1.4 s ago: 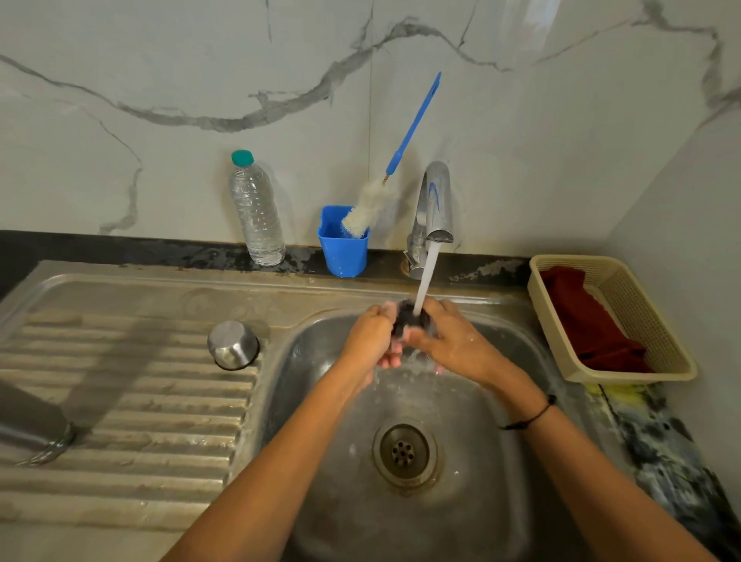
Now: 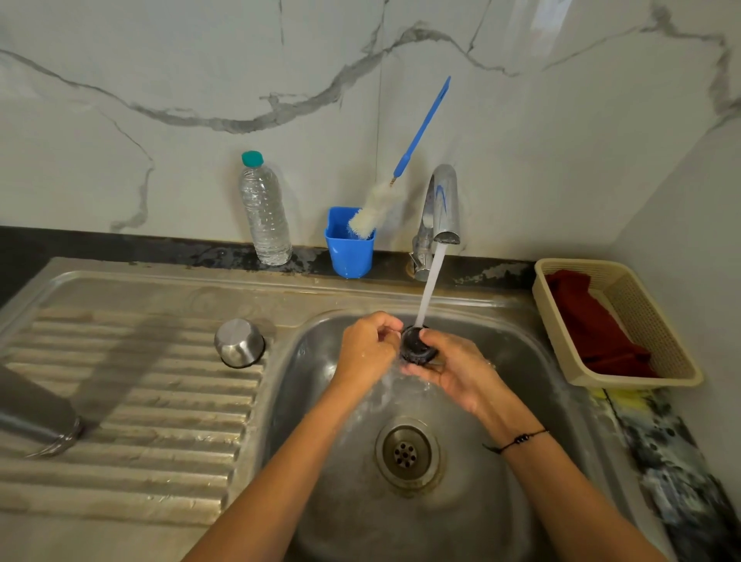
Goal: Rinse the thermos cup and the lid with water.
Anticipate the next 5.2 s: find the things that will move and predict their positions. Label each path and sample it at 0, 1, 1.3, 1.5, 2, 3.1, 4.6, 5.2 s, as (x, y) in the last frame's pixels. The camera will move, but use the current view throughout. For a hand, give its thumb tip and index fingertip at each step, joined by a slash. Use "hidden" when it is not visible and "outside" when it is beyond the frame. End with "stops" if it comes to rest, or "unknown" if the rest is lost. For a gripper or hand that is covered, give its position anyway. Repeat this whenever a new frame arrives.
black thermos lid: (418, 344) (433, 337) (435, 327) (424, 321) (412, 326) (342, 391) (137, 422) (137, 422)
small steel thermos cup: (239, 343) (239, 343) (239, 343) (239, 343) (239, 343) (239, 343) (331, 344) hidden
left hand: (392, 331)/(403, 323) (393, 349)/(394, 335) (423, 343)/(426, 320) (431, 339)/(431, 320) (414, 332)/(415, 309) (285, 432)/(281, 400) (297, 348)/(308, 360) (415, 323)/(431, 319)
right hand: (417, 332)/(410, 335) (431, 356)/(432, 319) (433, 350)/(434, 312) (425, 345)/(417, 303) (423, 336)/(416, 296) (341, 409)/(334, 367) (318, 360)/(325, 320) (410, 340)/(412, 309)

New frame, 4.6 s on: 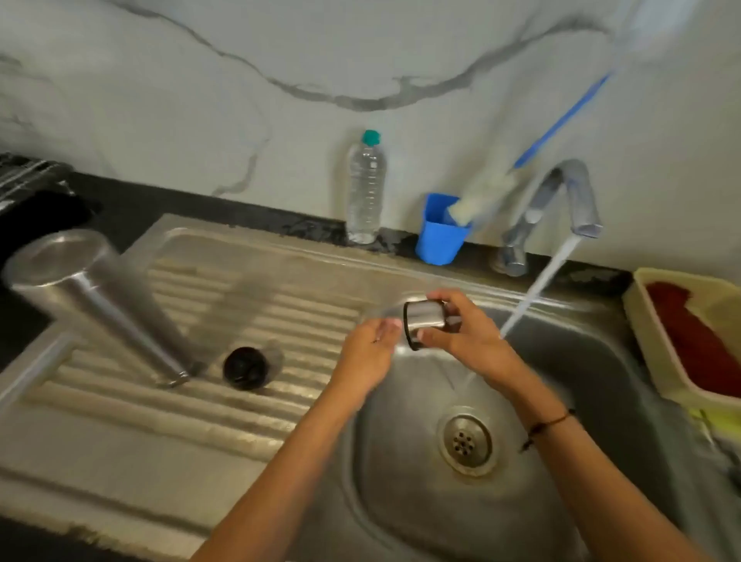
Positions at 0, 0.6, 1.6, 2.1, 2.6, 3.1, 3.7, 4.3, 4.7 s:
small steel thermos cup: (426, 322) hidden (506, 320) (527, 315) (498, 328) (508, 322) (495, 319) (512, 336) (517, 320)
left hand: (397, 321)/(405, 334) (505, 313)/(522, 311) (502, 294)/(521, 304) (515, 316)/(527, 316) (485, 314)/(502, 315) (494, 314)/(515, 313) (487, 310)/(504, 322) (498, 310)/(513, 317) (485, 325)/(504, 303)
right hand: (416, 335)/(422, 298) (494, 330)/(499, 299) (491, 351)/(486, 316) (533, 291)/(514, 290) (517, 303)/(496, 298) (536, 296)/(520, 297) (517, 295)/(485, 304) (509, 324)/(502, 311) (506, 342)/(527, 326)

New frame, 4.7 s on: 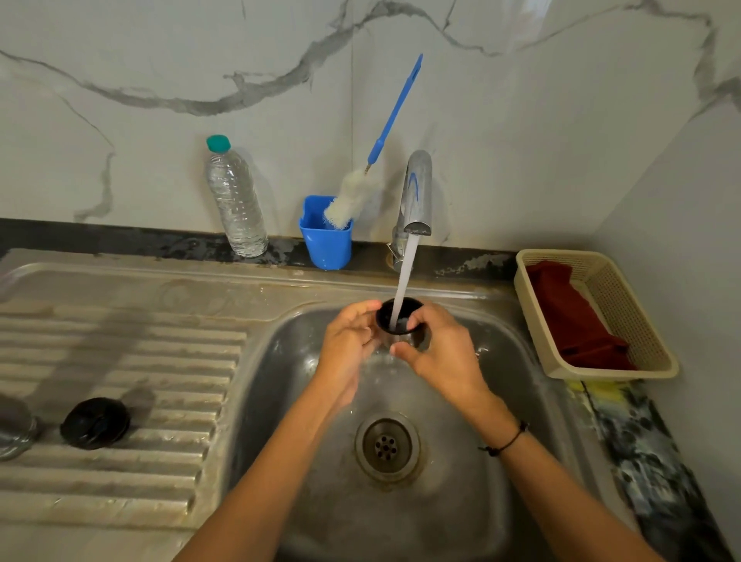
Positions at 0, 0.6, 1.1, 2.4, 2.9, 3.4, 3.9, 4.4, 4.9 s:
small steel thermos cup: (401, 323) (382, 338) (379, 340) (394, 328) (362, 369) (258, 391) (172, 335) (178, 332) (169, 337)
left hand: (370, 333)/(386, 307) (354, 333)/(365, 326) (371, 333)/(375, 309) (401, 332)/(383, 295) (372, 373)/(348, 341) (271, 414)/(234, 371) (160, 352)/(154, 330) (164, 350)/(150, 322) (328, 346)/(320, 309)
right hand: (391, 347)/(408, 329) (382, 364)/(386, 353) (388, 336)/(374, 349) (416, 314)/(378, 349) (376, 396)/(363, 355) (274, 417)/(258, 365) (184, 351)/(178, 314) (193, 340)/(184, 301) (424, 376)/(409, 376)

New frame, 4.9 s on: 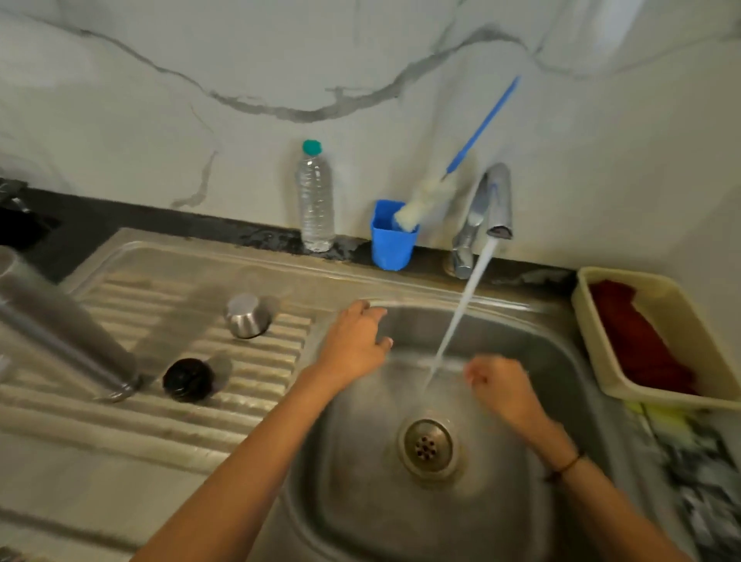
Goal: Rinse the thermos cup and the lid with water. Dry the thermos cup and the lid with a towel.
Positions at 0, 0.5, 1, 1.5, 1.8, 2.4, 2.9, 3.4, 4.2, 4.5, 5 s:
tall steel thermos body: (60, 333) (60, 333) (60, 333) (60, 333) (60, 333) (60, 333) (60, 333) (60, 333) (114, 302) (174, 365) (177, 357)
red towel: (637, 342) (637, 342) (637, 342) (634, 325) (629, 325) (709, 316) (420, 442) (48, 449) outside outside outside
left hand: (389, 338)/(382, 304) (427, 302)/(426, 275) (461, 322)/(460, 299) (578, 374)/(580, 344) (548, 362)/(547, 336) (538, 360)/(538, 335) (372, 365)/(354, 344) (1, 399)/outside (12, 253)/(99, 248) (109, 301)/(163, 308) (116, 322)/(178, 324)
right hand: (476, 378)/(461, 377) (452, 261)/(448, 261) (543, 306)/(530, 293) (593, 327)/(616, 339) (604, 318)/(611, 324) (688, 285)/(687, 298) (457, 307)/(423, 322) (183, 353)/(175, 343) (52, 191)/outside (112, 275)/(90, 232) (139, 444)/(83, 387)

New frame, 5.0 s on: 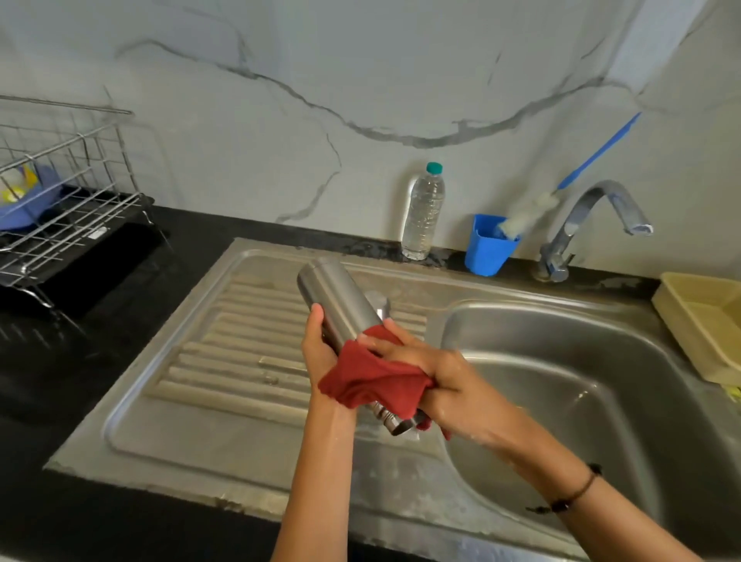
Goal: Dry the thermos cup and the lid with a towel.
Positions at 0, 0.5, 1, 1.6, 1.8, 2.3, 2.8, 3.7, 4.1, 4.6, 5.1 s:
tall steel thermos body: (353, 336) (393, 330) (388, 351) (371, 326) (388, 329) (387, 343) (378, 332) (367, 324) (383, 340) (365, 348) (370, 333)
red towel: (376, 378) (420, 229) (385, 333) (458, 274) (410, 241) (395, 344) (467, 277) (397, 388) (476, 308) (370, 338) (462, 294)
left hand: (324, 301)/(366, 305) (372, 288)/(405, 304) (366, 290)/(410, 299) (331, 284)/(379, 299) (358, 286)/(385, 295) (359, 294)/(409, 309) (347, 287)/(392, 302) (363, 296)/(412, 327) (352, 286)/(389, 309) (332, 304)/(386, 310) (350, 293)/(394, 310)
right hand: (398, 387)/(358, 338) (415, 231)/(402, 220) (396, 341)/(369, 293) (457, 265)/(450, 264) (405, 234)/(391, 230) (442, 359)/(375, 329) (470, 254)/(436, 227) (442, 410)/(375, 374) (462, 268)/(436, 247) (386, 357)/(345, 318) (456, 266)/(442, 260)

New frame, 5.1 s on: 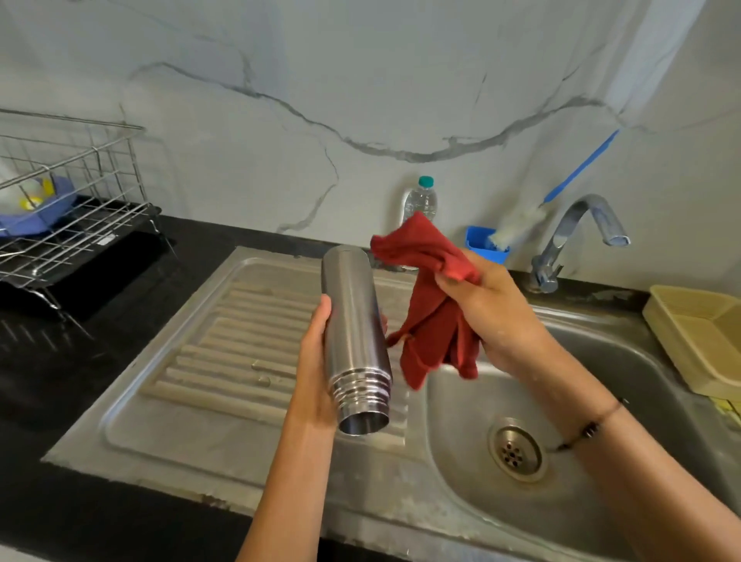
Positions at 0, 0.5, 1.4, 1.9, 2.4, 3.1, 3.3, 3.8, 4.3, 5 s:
tall steel thermos body: (355, 336) (349, 348) (289, 319) (306, 308) (325, 296) (316, 292) (311, 293) (310, 307) (322, 297) (372, 277)
red towel: (432, 295) (352, 291) (342, 369) (379, 403) (395, 412) (396, 409) (403, 410) (380, 404) (420, 414) (446, 306)
left hand: (336, 296)/(380, 315) (327, 293)/(363, 306) (284, 290)/(291, 310) (299, 277)/(302, 289) (301, 274)/(329, 281) (334, 275)/(333, 285) (326, 274)/(338, 284) (322, 289)/(315, 302) (331, 291)/(310, 287) (395, 320)/(337, 268)
right hand: (434, 271)/(418, 265) (350, 300)/(328, 276) (345, 398)/(339, 343) (350, 388)/(372, 328) (368, 379)/(366, 348) (365, 387)/(374, 332) (372, 378)/(360, 377) (356, 380)/(371, 335) (400, 343)/(377, 356) (469, 241)/(436, 263)

